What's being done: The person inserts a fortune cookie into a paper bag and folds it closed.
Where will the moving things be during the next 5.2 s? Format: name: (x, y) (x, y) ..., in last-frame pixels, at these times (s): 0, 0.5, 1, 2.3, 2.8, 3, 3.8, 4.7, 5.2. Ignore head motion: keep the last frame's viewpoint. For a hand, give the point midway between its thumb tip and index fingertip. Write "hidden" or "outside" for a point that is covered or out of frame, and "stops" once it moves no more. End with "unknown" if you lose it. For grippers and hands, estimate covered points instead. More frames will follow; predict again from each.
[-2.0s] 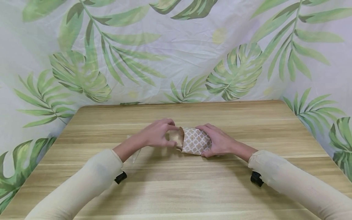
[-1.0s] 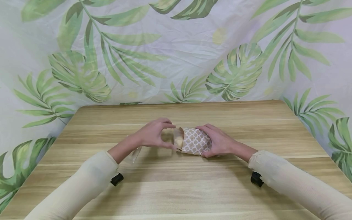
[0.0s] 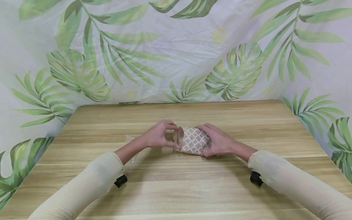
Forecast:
wrapped fortune cookie: (130, 151) (130, 151) (130, 151) (130, 151) (130, 151) (130, 151) (131, 144) (131, 144) (134, 142)
left hand: (173, 139) (174, 139) (176, 139) (145, 133) (137, 137) (134, 141) (129, 137) (127, 142) (128, 141)

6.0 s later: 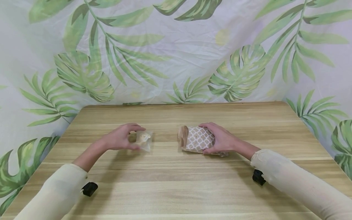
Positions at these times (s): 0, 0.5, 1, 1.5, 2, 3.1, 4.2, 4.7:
wrapped fortune cookie: (143, 140) (155, 139) (162, 138) (169, 133) (175, 132) (177, 138) (182, 138) (183, 139)
left hand: (137, 138) (149, 137) (157, 136) (162, 132) (169, 132) (172, 137) (178, 137) (170, 136)

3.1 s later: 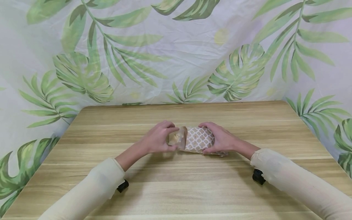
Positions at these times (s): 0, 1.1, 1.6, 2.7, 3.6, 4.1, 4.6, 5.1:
wrapped fortune cookie: (176, 138) (181, 139) (183, 139) (183, 138) hidden hidden hidden hidden
left hand: (172, 137) (178, 137) (170, 136) (177, 136) stops

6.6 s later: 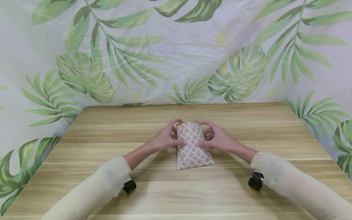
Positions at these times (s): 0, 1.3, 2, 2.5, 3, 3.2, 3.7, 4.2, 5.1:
patterned paper bag: (193, 145) (192, 132) (191, 133) (192, 133) (192, 133) (193, 134) (193, 132) (192, 138) (193, 143)
left hand: (177, 130) (179, 127) (179, 130) (184, 121) (182, 116) (183, 117) (183, 116) (183, 117) (180, 121)
right hand: (192, 132) (194, 125) (192, 127) (192, 119) (191, 115) (191, 115) (192, 113) (192, 113) (193, 118)

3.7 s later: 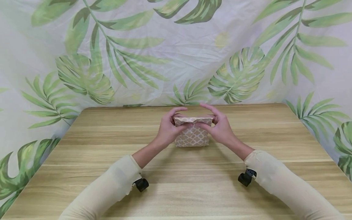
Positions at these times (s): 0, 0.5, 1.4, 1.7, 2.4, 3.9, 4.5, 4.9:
patterned paper bag: (193, 134) (192, 139) (193, 145) (193, 147) (192, 147) (191, 146) stops
left hand: (183, 117) (183, 119) (180, 122) (179, 124) (179, 127) (181, 126) (181, 125) (186, 125)
right hand: (192, 115) (192, 115) (193, 119) (193, 121) (197, 127) (195, 129) stops

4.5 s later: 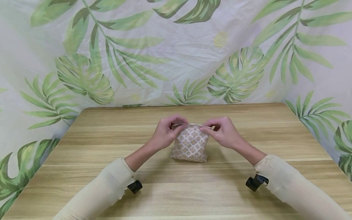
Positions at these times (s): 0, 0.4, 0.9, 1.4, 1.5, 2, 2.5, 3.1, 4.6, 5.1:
left hand: (181, 125) (185, 125) (191, 126) (189, 126) (190, 126) (193, 127) (186, 128) (177, 128) (196, 127) (195, 127)

